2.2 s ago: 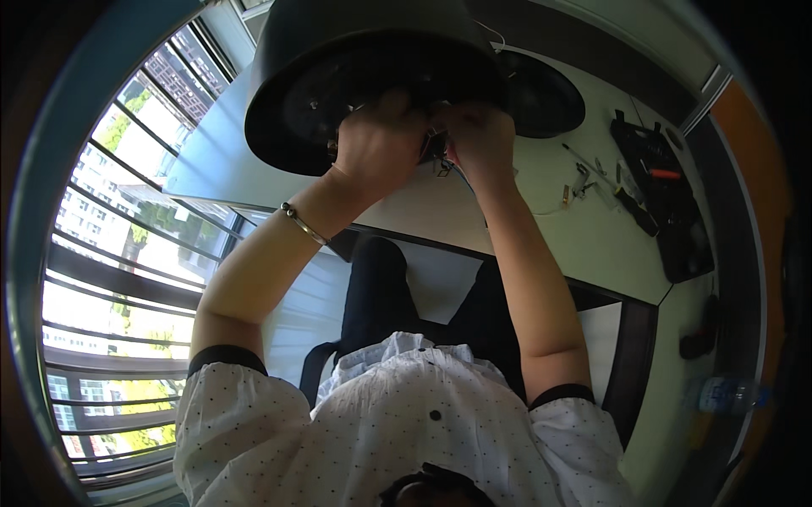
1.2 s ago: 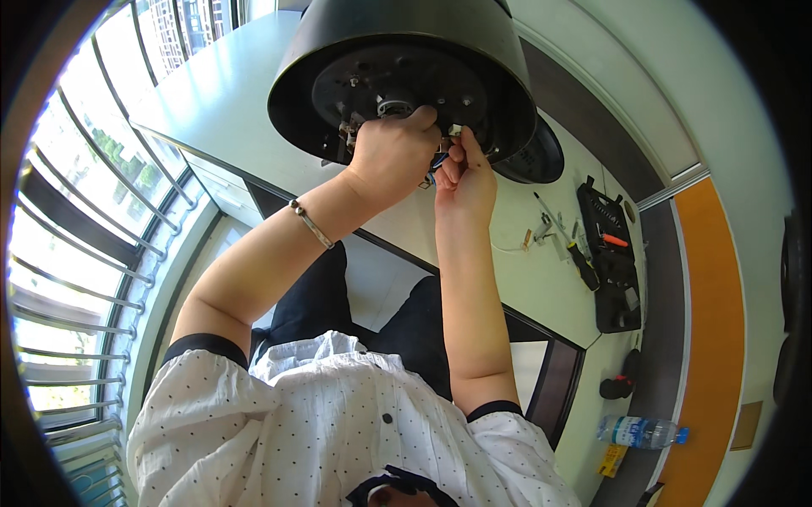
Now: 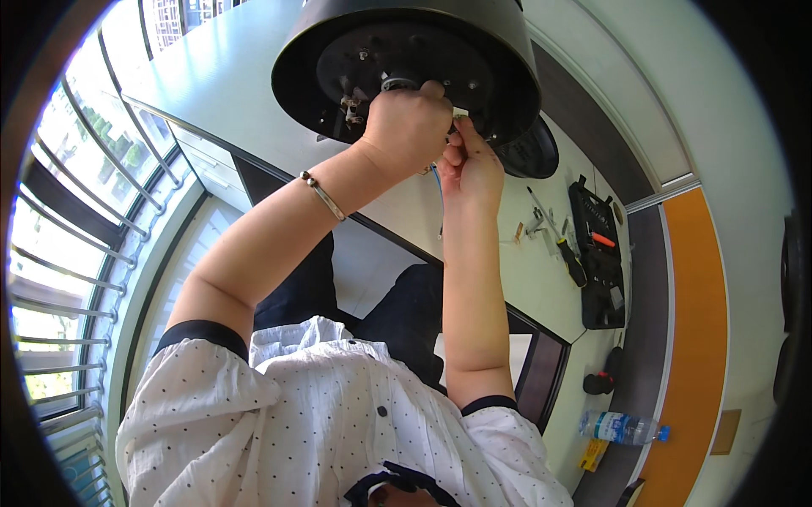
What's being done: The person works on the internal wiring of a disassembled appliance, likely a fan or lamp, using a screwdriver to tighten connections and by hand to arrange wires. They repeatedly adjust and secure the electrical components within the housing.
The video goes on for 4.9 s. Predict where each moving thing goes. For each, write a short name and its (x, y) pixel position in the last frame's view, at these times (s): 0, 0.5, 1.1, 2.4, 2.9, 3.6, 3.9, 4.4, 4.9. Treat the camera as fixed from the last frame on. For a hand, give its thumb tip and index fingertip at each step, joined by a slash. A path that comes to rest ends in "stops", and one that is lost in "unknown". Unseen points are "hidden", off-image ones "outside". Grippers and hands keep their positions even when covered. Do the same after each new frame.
metal switch lever assembly with wires: (455, 119) (440, 119) (431, 117) (443, 122) (440, 122) (449, 123) (449, 121) (440, 121) (433, 118)
left hand: (434, 125)/(428, 122) (429, 112)/(412, 113) (418, 112)/(403, 111) (415, 124)/(424, 114) (413, 122)/(426, 113) (420, 123)/(426, 116) (419, 126)/(428, 118) (414, 124)/(417, 125) (420, 117)/(414, 119)
right hand: (465, 119)/(460, 124) (479, 130)/(496, 120) (480, 142)/(489, 150) (450, 105)/(453, 122) (445, 105)/(444, 121) (450, 106)/(453, 120) (448, 107)/(455, 123) (449, 105)/(450, 123) (446, 107)/(447, 123)

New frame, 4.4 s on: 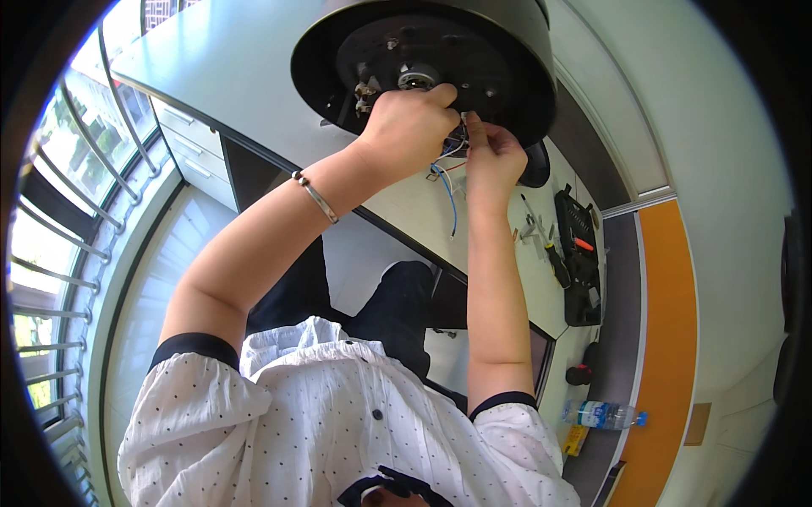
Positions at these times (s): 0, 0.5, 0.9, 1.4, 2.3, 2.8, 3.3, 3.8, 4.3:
left hand: (436, 130)/(439, 131) (443, 123)/(436, 124) (443, 119)/(434, 120) (442, 124)/(439, 120) (441, 127)/(440, 121) (442, 127)/(442, 121) (443, 119)/(437, 120) (452, 108)/(438, 111) (443, 116)/(442, 117)

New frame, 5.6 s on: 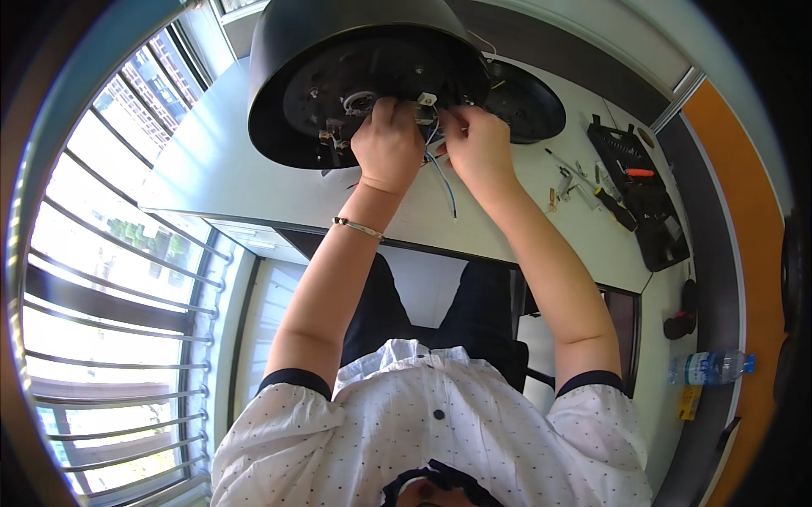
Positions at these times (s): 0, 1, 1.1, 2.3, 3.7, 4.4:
metal switch lever assembly with wires: (425, 113) (398, 117) (398, 117) (408, 112) (429, 102) (426, 101)
left hand: (408, 114)/(412, 106) (409, 129)/(392, 128) (412, 129)/(397, 130) (425, 108)/(424, 120) (418, 103)/(423, 121) (418, 98)/(424, 120)
right hand: (438, 114)/(444, 115) (422, 97)/(433, 107) (422, 97)/(433, 106) (425, 96)/(440, 107) (440, 86)/(456, 109) (434, 92)/(449, 104)

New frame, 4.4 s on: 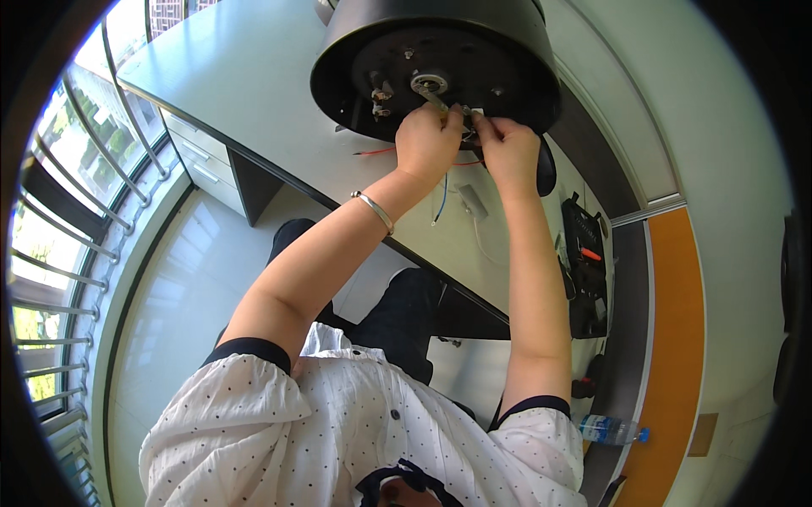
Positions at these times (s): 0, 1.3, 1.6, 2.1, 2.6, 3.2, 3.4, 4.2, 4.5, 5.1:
metal switch lever assembly with wires: (463, 115) (439, 107) (442, 106) (443, 107) (434, 105) (440, 104) (464, 118) hidden hidden (458, 115)
left hand: (458, 110)/(448, 130) (447, 111)/(444, 114) (448, 113)/(446, 115) (446, 112)/(445, 117) (435, 108)/(437, 113) (435, 120)/(436, 122) (447, 139)/(446, 120) (509, 126)/(492, 125) (504, 129)/(494, 124) (493, 139)/(484, 109)
right hand: (478, 114)/(481, 129) (512, 136)/(527, 124) (518, 142)/(526, 128) (513, 186)/(516, 174) (549, 255)/(556, 247) (509, 239)/(527, 223) (511, 276)/(525, 269) (496, 289)/(500, 275) (497, 286)/(501, 275) (510, 267)/(511, 262)

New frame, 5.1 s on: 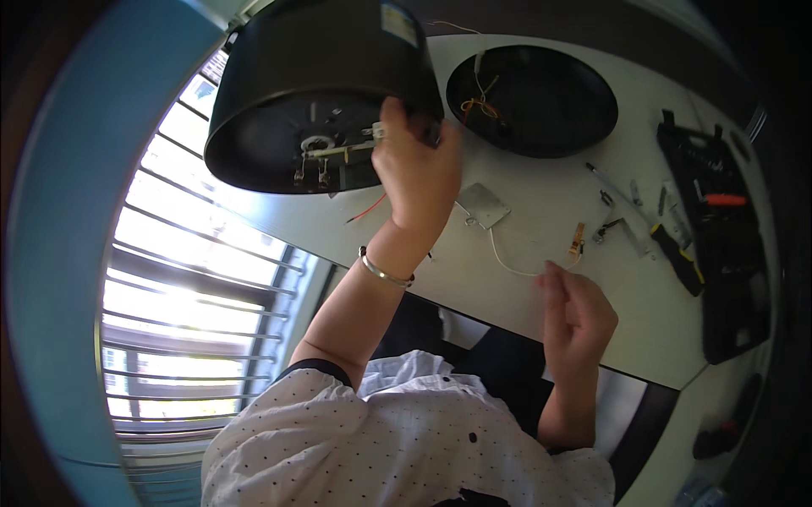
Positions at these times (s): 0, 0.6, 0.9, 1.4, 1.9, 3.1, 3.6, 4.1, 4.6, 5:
black and yellow screwdriver: (657, 231) (659, 226) (663, 222) (678, 237) (512, 305) (450, 247) (452, 247) (450, 247) (448, 247) (442, 247)
metal switch lever assembly with wires: (354, 147) (354, 147) (364, 145) (375, 141) stops
left hand: (445, 125)/(409, 103) (453, 199)/(426, 156) (392, 168)/(396, 152) (404, 148)/(414, 139) (403, 157)/(411, 144) (418, 142)/(426, 141) stops
right hand: (552, 279)/(555, 270) (664, 266)/(682, 242) (676, 253)/(683, 230) (682, 264)/(694, 249) (521, 325)/(532, 306) (462, 273)/(477, 257) (463, 273)/(478, 257) (462, 271)/(477, 257) (461, 271)/(475, 256) (455, 269)/(463, 260)

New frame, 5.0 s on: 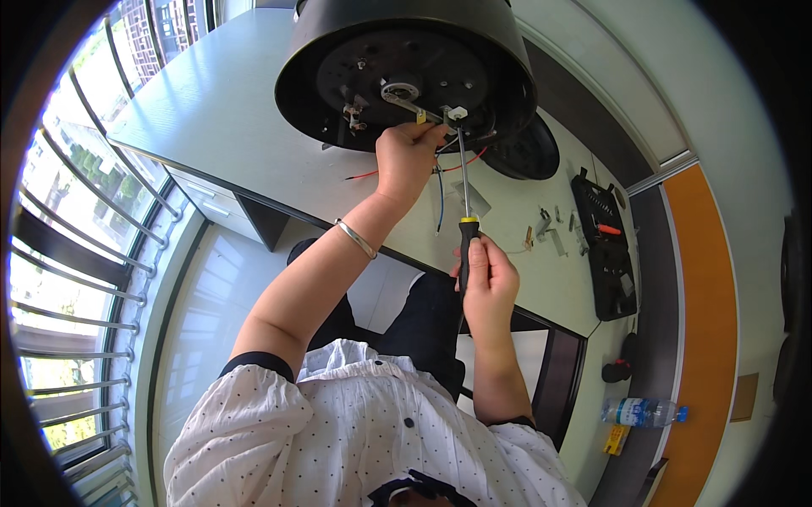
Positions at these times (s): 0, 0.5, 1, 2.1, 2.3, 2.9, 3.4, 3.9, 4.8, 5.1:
left hand: (443, 129)/(442, 133) (464, 171)/(474, 187) (462, 178)/(467, 184) (464, 170)/(472, 176) (465, 168)/(474, 174) (432, 122)/(429, 121) (435, 110)/(436, 121) (435, 111)/(434, 121) (435, 112)/(438, 124) (445, 113)/(439, 121)
right hand: (472, 243)/(468, 238) (492, 239)/(463, 231) (444, 271)/(459, 237) (468, 257)/(459, 229) (491, 255)/(461, 229) (459, 255)/(478, 225) (480, 251)/(468, 226) (468, 246)/(476, 225) (495, 228)/(454, 222) (486, 226)/(447, 218)

